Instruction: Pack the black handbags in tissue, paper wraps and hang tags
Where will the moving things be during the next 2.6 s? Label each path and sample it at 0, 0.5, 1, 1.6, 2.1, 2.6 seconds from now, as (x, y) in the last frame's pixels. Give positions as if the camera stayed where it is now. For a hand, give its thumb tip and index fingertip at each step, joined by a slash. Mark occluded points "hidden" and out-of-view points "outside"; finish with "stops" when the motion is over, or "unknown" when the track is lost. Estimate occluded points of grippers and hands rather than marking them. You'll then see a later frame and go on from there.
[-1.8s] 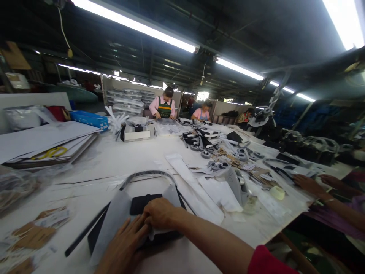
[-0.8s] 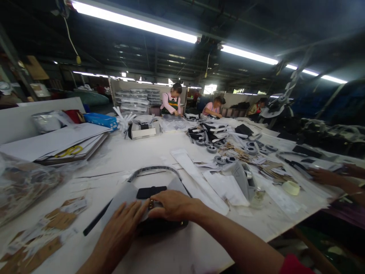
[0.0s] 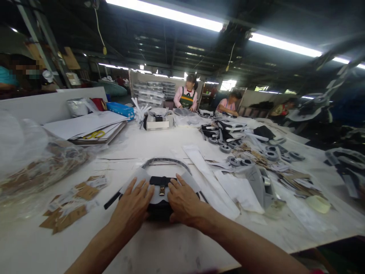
black handbag with tissue cover: (159, 194) (160, 193) (162, 193) (163, 190) (164, 184) (162, 190)
left hand: (145, 207)/(155, 190) (148, 210)/(163, 196) (151, 219)/(162, 202) (151, 206)/(163, 194) (155, 198)/(170, 185) (154, 204)/(166, 197)
right hand: (168, 221)/(169, 195) (174, 205)/(166, 197) (180, 206)/(168, 199) (172, 215)/(169, 191) (179, 192)/(172, 186) (175, 201)/(171, 195)

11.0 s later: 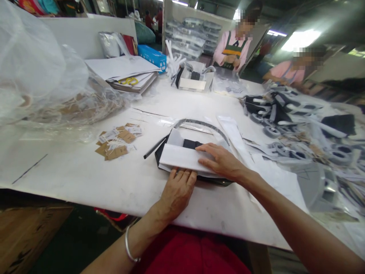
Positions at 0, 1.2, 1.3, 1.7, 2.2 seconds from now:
folded white paper pad: (187, 158) (188, 161) (190, 162) (195, 162) (197, 160)
left hand: (190, 183)/(196, 171) (188, 184)/(197, 178) (190, 183)/(198, 175) (183, 177)/(194, 166) (189, 170)/(195, 165)
right hand: (199, 161)/(194, 151) (197, 173)/(191, 166) (197, 173)/(190, 166) (198, 179)/(194, 166) (195, 186)/(195, 164)

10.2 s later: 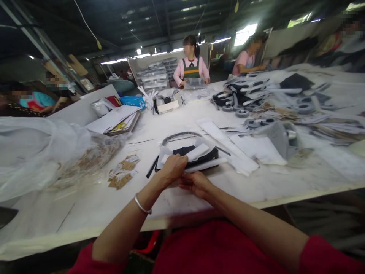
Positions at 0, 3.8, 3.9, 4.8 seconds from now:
folded white paper pad: (185, 155) (175, 156) (177, 152) (176, 158)
white padding sheet: (202, 166) hidden hidden (157, 173)
left hand: (182, 168)/(184, 164) (188, 162)/(189, 153) (187, 161)/(187, 153) (183, 167)/(186, 163)

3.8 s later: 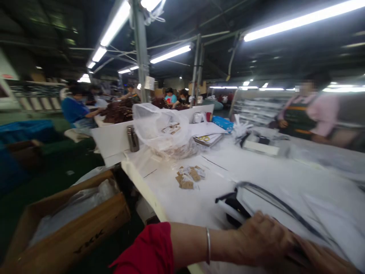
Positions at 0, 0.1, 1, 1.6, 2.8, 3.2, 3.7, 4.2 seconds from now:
black handbag with tissue cover: (271, 225) (289, 236) (272, 231) (269, 215) (260, 192) (261, 192) (259, 191) (258, 188)
folded white paper pad: (257, 213) (263, 212) (258, 218) (257, 204) hidden hidden hidden hidden
white padding sheet: hidden hidden (225, 209) (292, 248) (261, 199) (262, 199) (260, 198) (258, 194)
long translucent paper strip: (334, 228) (334, 228) (334, 228) (334, 228) outside outside outside outside
left hand: (280, 244)/(284, 232) (280, 242)/(283, 230) (266, 240)/(273, 240) (247, 211)/(260, 212) (240, 199)/(233, 186) stops

